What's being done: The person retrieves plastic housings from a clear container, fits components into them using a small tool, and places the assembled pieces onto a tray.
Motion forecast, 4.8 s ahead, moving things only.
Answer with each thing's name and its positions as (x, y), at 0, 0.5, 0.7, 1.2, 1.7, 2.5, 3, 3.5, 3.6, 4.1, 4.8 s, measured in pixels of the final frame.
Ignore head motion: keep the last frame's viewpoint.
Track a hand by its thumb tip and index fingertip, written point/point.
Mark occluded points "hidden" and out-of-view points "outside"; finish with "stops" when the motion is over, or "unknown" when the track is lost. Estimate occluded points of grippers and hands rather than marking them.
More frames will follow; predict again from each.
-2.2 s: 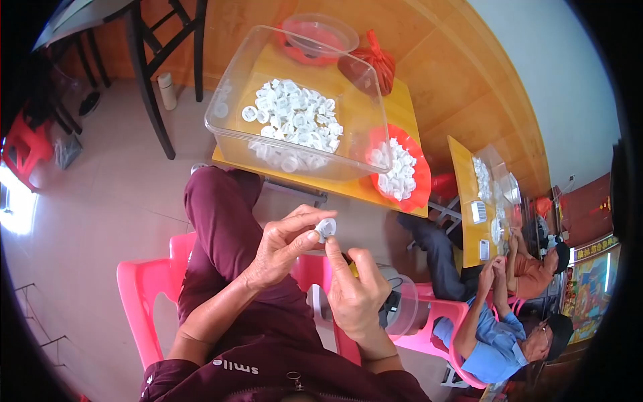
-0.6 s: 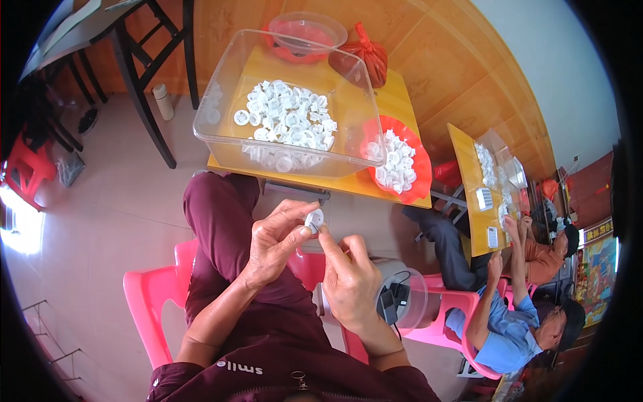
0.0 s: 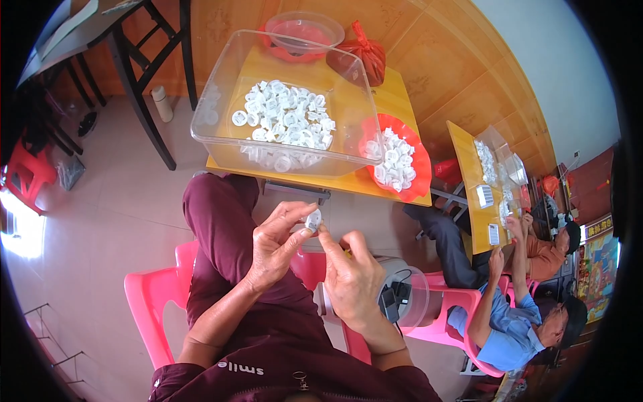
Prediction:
left hand: (311, 232)/(313, 205) (312, 235)/(320, 210) (313, 237)/(321, 211) (312, 234)/(319, 211) (294, 225)/(315, 212) (311, 235)/(324, 214) (311, 236)/(320, 212) (310, 235)/(313, 212) (311, 238)/(311, 211) (315, 240)/(316, 214) (306, 235)/(312, 212)

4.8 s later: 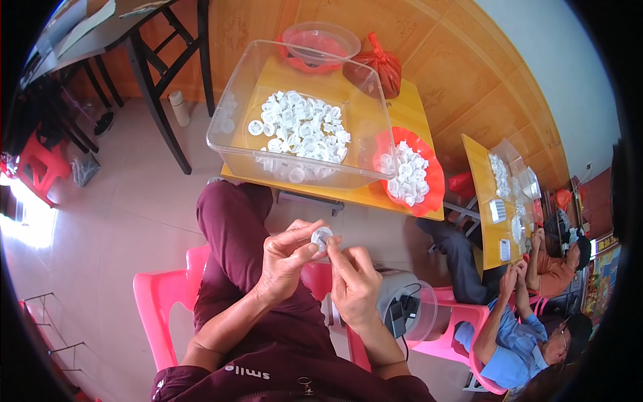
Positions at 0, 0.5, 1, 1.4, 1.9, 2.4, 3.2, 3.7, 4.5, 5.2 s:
left hand: (316, 247)/(322, 224) (316, 243)/(323, 222) (319, 246)/(331, 228) (315, 241)/(329, 227) (318, 241)/(330, 225) (325, 248)/(336, 230) (317, 238)/(332, 227) (318, 239)/(333, 228) stops

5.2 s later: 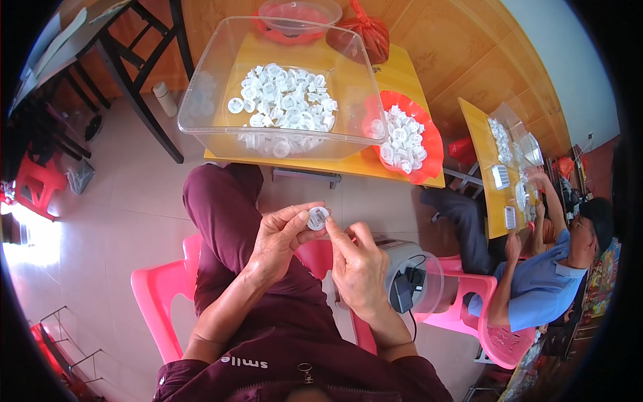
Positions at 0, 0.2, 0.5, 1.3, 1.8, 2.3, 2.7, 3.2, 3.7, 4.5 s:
round white plastic housing: (318, 218) (317, 218) (317, 219) (357, 194) (426, 152) hidden hidden hidden hidden hidden
round white plastic housing: hidden hidden hidden hidden hidden hidden hidden hidden (312, 210) (359, 222)
small yellow-handled screwdriver: hidden hidden hidden hidden hidden hidden hidden hidden (337, 244) (387, 229)
left hand: (303, 212)/(319, 206) (304, 213)/(319, 205) (305, 215)/(320, 206) (350, 191)/(362, 180) (432, 155)/(428, 138) (319, 67)/(316, 66) (303, 96)/(308, 91) (300, 96)/(297, 90) (309, 221)/(299, 213) (352, 225)/(358, 203)
right hand: (336, 242)/(329, 219) (339, 242)/(329, 220) (336, 241)/(328, 218) (310, 230)/(310, 227) (285, 235)/(292, 221) (292, 230)/(289, 226) (291, 230)/(290, 227) (288, 230)/(287, 225) (328, 215)/(316, 205) (366, 223)/(363, 212)

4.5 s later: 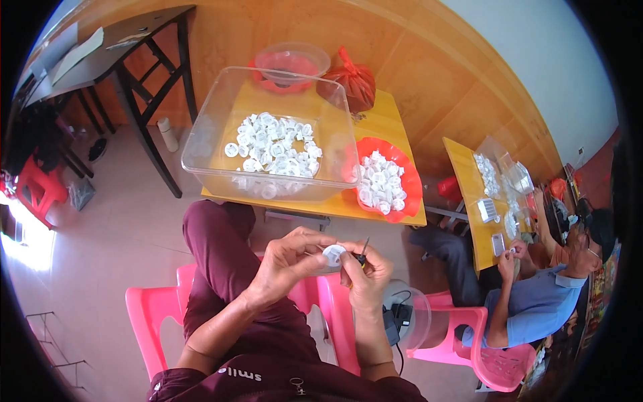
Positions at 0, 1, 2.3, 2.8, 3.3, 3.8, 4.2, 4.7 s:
round white plastic housing: (334, 255) (308, 251) (312, 249) (313, 245) (312, 249) (312, 249) (307, 251) (307, 251)
small yellow-handled screwdriver: (360, 261) (332, 273) (338, 280) (337, 279) (337, 284) (337, 286) hidden hidden
left hand: (325, 257)/(332, 238) (299, 265)/(308, 233) (309, 262)/(309, 238) (310, 259)/(308, 237) (307, 262)/(307, 240) (307, 262)/(309, 240) (306, 263)/(309, 243) (295, 253)/(311, 239)
right hand: (341, 256)/(338, 246) (327, 271)/(323, 249) (328, 266)/(323, 245) (324, 265)/(320, 245) (323, 267)/(318, 249) (324, 267)/(319, 248) (323, 272)/(316, 249) (318, 272)/(315, 250)

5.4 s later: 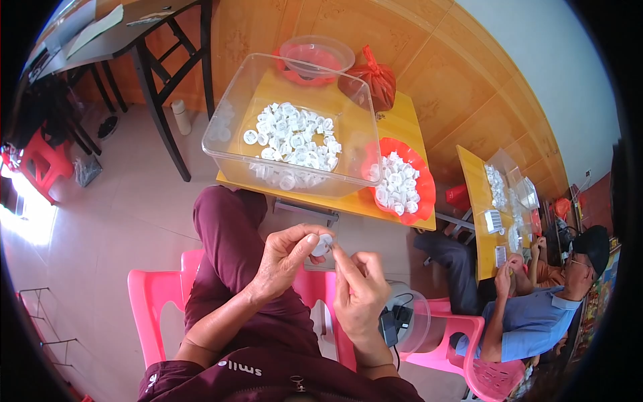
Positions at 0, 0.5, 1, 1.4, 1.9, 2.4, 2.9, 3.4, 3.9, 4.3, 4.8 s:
round white plastic housing: (321, 244) (313, 241) (306, 243) (304, 247) (315, 248) (324, 246) (324, 245) (323, 242) stops
small yellow-handled screwdriver: hidden (340, 265) (343, 270) (346, 274) (349, 279) (347, 283) (340, 269) (345, 267) (343, 268) (342, 270) (339, 273)
left hand: (315, 236)/(330, 235) (308, 227)/(321, 235) (306, 236)/(304, 238) (309, 237)/(301, 241) (304, 235)/(325, 235) (310, 244)/(329, 232) (316, 250)/(328, 234) (318, 250)/(327, 235) (317, 251)/(323, 231) stops
right hand: (337, 269)/(336, 247) (328, 267)/(325, 242) (317, 274)/(314, 250) (316, 272)/(315, 255) (344, 268)/(344, 251) (338, 269)/(335, 250) (336, 271)/(333, 250) (337, 273)/(329, 248) (335, 272)/(328, 247) (332, 272)/(328, 248) (328, 269)/(323, 248)

